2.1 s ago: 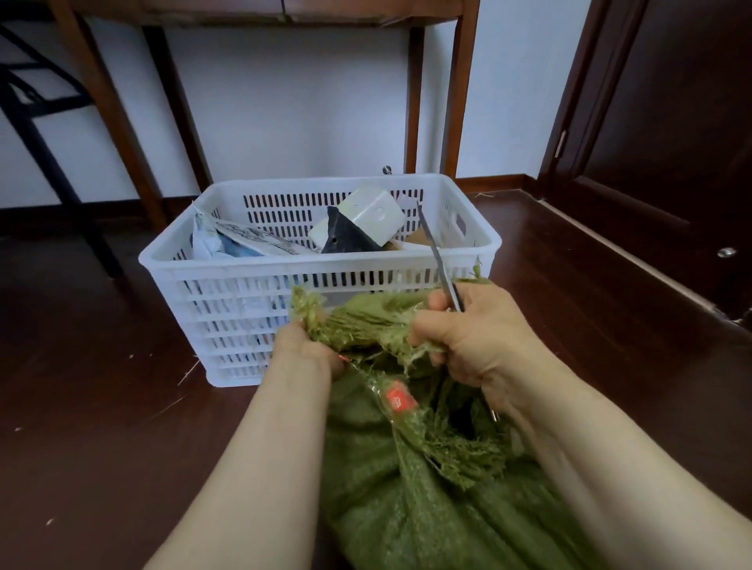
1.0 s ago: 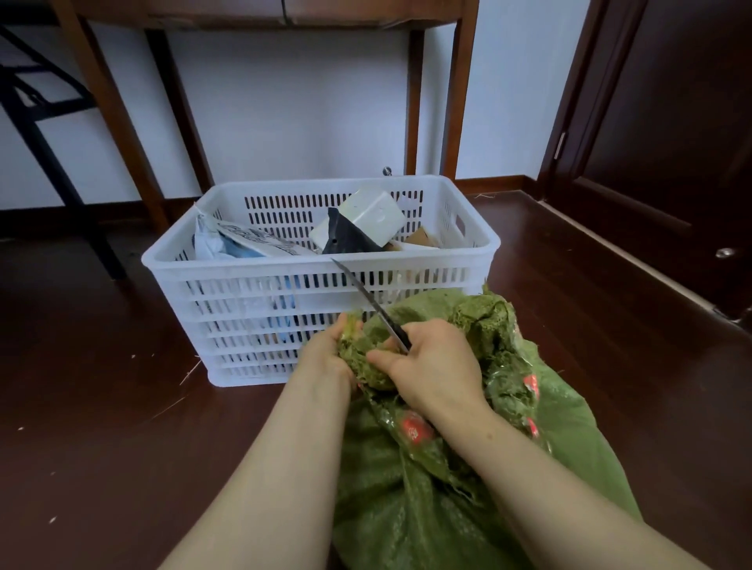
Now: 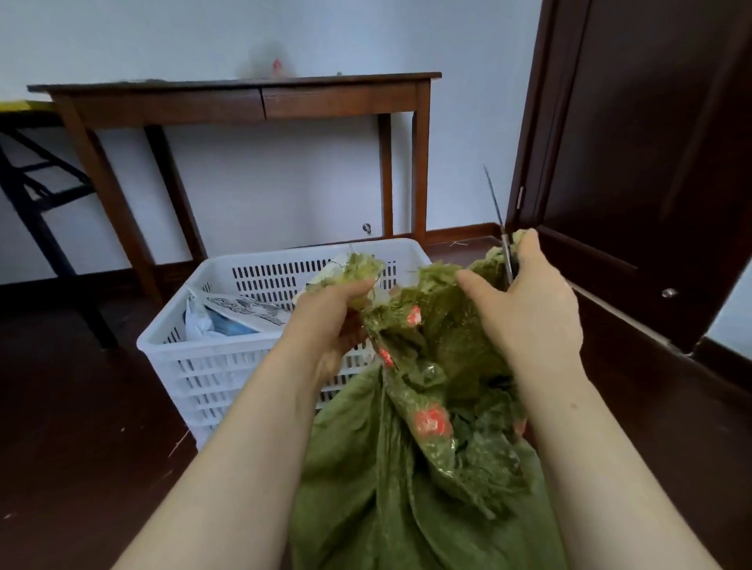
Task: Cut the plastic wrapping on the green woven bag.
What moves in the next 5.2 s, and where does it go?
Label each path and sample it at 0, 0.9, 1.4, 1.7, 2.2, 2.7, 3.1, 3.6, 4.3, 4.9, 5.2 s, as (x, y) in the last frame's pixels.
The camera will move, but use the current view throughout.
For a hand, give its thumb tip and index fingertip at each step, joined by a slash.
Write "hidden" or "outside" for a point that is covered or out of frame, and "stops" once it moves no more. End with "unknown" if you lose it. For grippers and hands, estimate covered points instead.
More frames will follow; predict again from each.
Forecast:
green woven bag: (423, 452) (423, 495) (437, 515) (437, 511) (440, 518) (440, 508) (442, 506) (432, 497) (428, 508) (422, 491) (420, 499)
slim metal utility knife: (506, 249) (469, 317) (468, 328) (462, 339) (476, 339) (489, 311) (506, 314) (484, 263) (485, 319) (495, 305) (519, 305)
crumpled yellowish plastic tape: (350, 276) (411, 380) (428, 424) (429, 438) (484, 459) (462, 452) (411, 457) (386, 418) (453, 420) (335, 377) (339, 386)
left hand: (375, 285)/(374, 289) (408, 388)/(402, 371) (437, 403)/(417, 411) (435, 397)/(440, 391) (465, 388)/(446, 436) (461, 381)/(425, 424) (401, 380)/(397, 416) (362, 395)/(377, 368) (426, 381)/(441, 347) (327, 359)/(338, 325) (332, 320)/(363, 363)
right hand: (464, 264)/(534, 220) (428, 325)/(436, 333) (447, 352)/(450, 350) (438, 354)/(453, 368) (483, 367)/(476, 365) (497, 327)/(494, 325) (512, 332)/(513, 332) (457, 281)/(468, 295) (486, 336)/(491, 349) (475, 308)/(499, 342) (503, 332)/(542, 301)

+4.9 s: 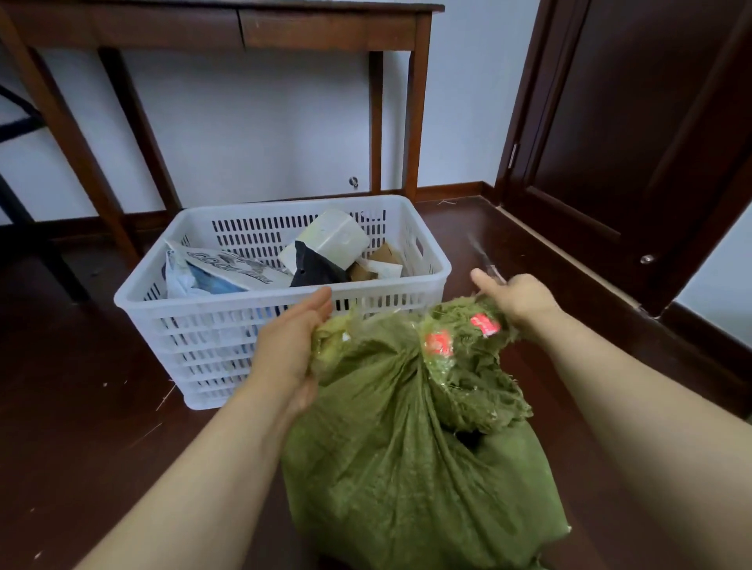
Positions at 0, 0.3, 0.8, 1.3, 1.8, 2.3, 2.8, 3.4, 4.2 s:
green woven bag: (417, 447) (417, 456) (428, 469) (434, 455) (430, 450) (422, 446) (427, 454) (426, 456) (425, 448)
slim metal utility knife: (493, 270) (516, 271) (439, 334) (461, 295) (494, 296) (523, 241) (465, 283) (524, 247) (421, 255)
crumpled yellowish plastic tape: (335, 341) (339, 350) (381, 413) (357, 394) (333, 375) (310, 357) (352, 372) (374, 335) (404, 284)
left hand: (326, 323)/(337, 288) (331, 283)/(363, 327) (417, 385)/(392, 404) (411, 388)/(403, 388) (391, 399)/(365, 429) (317, 339)/(339, 309) (410, 304)/(390, 337) (406, 351)/(406, 359) (385, 310)/(403, 277)
right hand: (474, 272)/(494, 306) (499, 297)/(538, 267) (416, 379)/(422, 372) (464, 310)/(473, 318) (482, 315)/(496, 321) (484, 250)/(493, 277) (434, 332)/(445, 326) (517, 271)/(516, 273) (370, 311)/(383, 266)

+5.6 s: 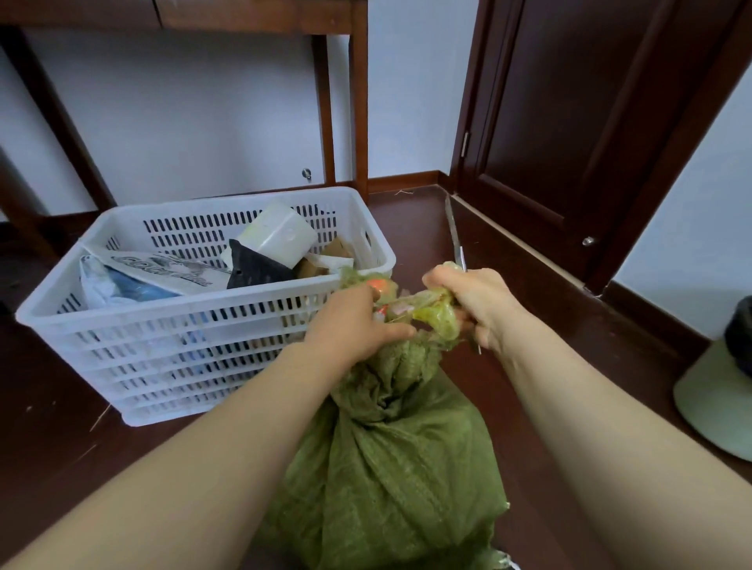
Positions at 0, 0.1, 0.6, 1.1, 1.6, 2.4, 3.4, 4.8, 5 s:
green woven bag: (394, 458) (392, 461) (365, 442) (379, 428) stops
slim metal utility knife: (461, 261) (465, 271) (464, 281) (425, 269) (442, 252) outside outside (536, 153) (435, 198)
crumpled yellowish plastic tape: (435, 315) (436, 318) (431, 292) (403, 276) (387, 263) outside outside hidden hidden
left hand: (421, 329)/(392, 308) (428, 329)/(391, 321) (324, 312)/(317, 350) (408, 270)/(404, 249) (394, 244)/(386, 242) outside outside (448, 273)/(461, 250) (350, 302)/(358, 284)
right hand: (424, 284)/(437, 296) (430, 288)/(433, 288) (443, 270)/(450, 285) (414, 261)/(410, 264) (448, 224)/(402, 246) outside outside (536, 166)/(516, 150) (426, 189)/(404, 212)

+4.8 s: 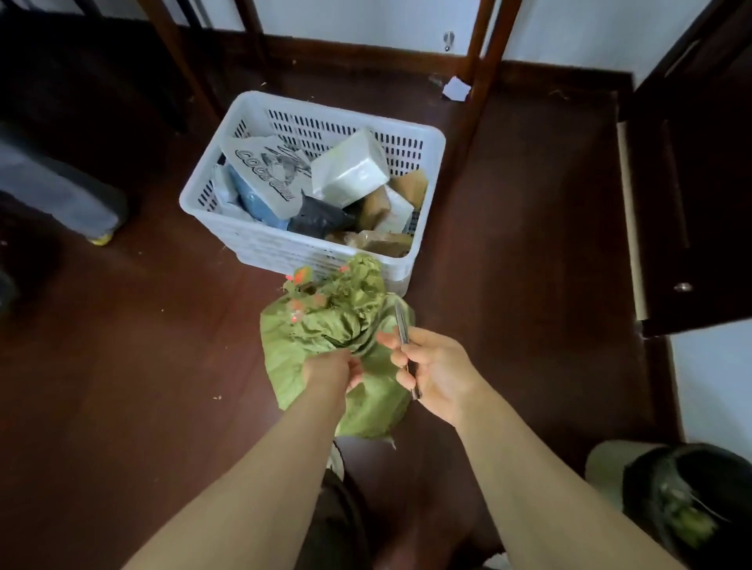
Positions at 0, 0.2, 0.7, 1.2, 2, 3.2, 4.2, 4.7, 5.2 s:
green woven bag: (337, 347) (337, 347) (354, 365) (358, 367) (350, 363) (343, 358) (361, 329) (359, 367) (365, 378)
slim metal utility knife: (407, 347) (368, 312) (354, 286) (385, 263) (356, 287) (379, 228) (375, 190) (330, 251) (342, 282)
left hand: (347, 360)/(351, 360) (306, 335)/(311, 331) (293, 294)/(280, 303) (313, 314)/(302, 319) (308, 315)/(312, 319) (248, 289)/(256, 291) (280, 296)/(277, 291) (265, 294)/(279, 296) (287, 343)/(273, 359)
right hand: (401, 354)/(386, 345) (361, 308)/(349, 307) (348, 299)/(340, 286) (372, 272)/(376, 277) (340, 308)/(347, 312) (347, 239)/(352, 250) (357, 199)/(356, 203) (320, 280)/(323, 273) (337, 293)/(347, 284)

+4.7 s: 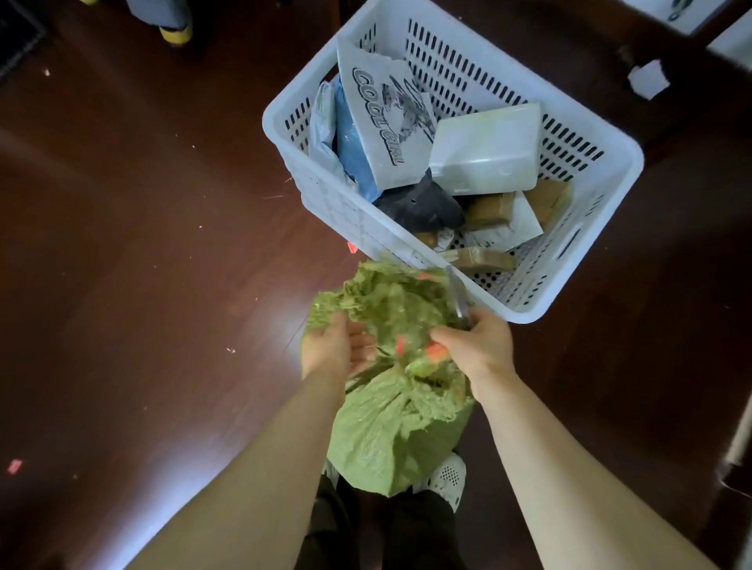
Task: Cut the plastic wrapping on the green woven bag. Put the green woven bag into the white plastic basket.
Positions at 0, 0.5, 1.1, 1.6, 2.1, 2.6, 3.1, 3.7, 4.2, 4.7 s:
green woven bag: (394, 382) (387, 377) (392, 385) (186, 371) outside (460, 18) (471, 49) (434, 60) outside outside
slim metal utility knife: (459, 302) (436, 316) (475, 330) (670, 151) outside (631, 39) (629, 95) (528, 61) outside outside
left hand: (345, 318)/(364, 331) (336, 350)/(311, 356) (339, 356)/(353, 373) (28, 28)/(109, 116) unknown
right hand: (429, 336)/(437, 327) (425, 330)/(440, 320) (454, 348)/(461, 358) (555, 207)/(545, 233) outside (620, 23)/(612, 74) (627, 88)/(646, 103) (522, 67)/(514, 84) outside outside

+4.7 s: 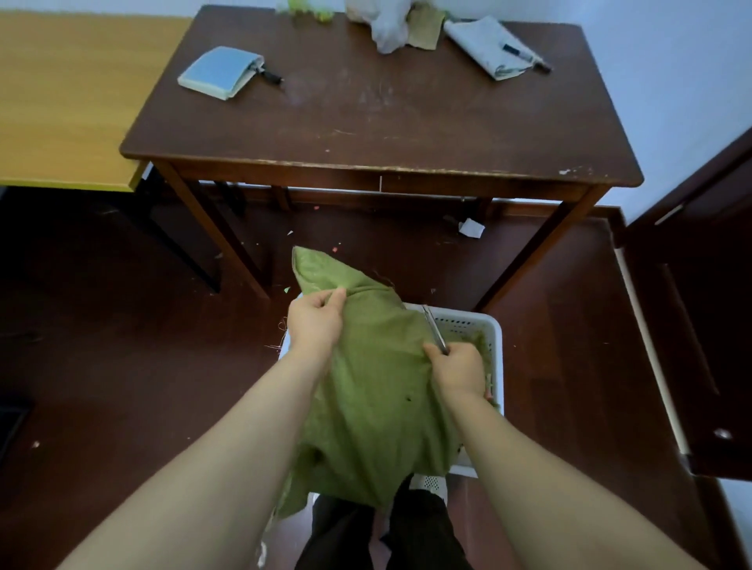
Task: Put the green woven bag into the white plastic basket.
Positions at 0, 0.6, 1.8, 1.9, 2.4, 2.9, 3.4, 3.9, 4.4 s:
green woven bag: (370, 388) (354, 386) (362, 395) (362, 395) (368, 397) (353, 392) (337, 352) (350, 336) (360, 354)
slim metal utility knife: (436, 331) (430, 318) (406, 334) (393, 336) (416, 340) (439, 312) (441, 313) (459, 316) (428, 302)
left hand: (345, 284)/(350, 292) (294, 277)/(308, 305) (312, 349)/(307, 342) (314, 348)/(311, 346) (319, 343)/(279, 336) (300, 285)/(307, 296) (303, 206)/(302, 218) (363, 209)/(347, 195) (343, 233)/(332, 212)
right hand: (428, 341)/(431, 365) (416, 321)/(421, 346) (398, 347)/(415, 319) (395, 351)/(394, 335) (401, 357)/(411, 362) (418, 336)/(424, 335) (413, 336)/(425, 341) (430, 341)/(442, 345) (410, 325)/(414, 316)

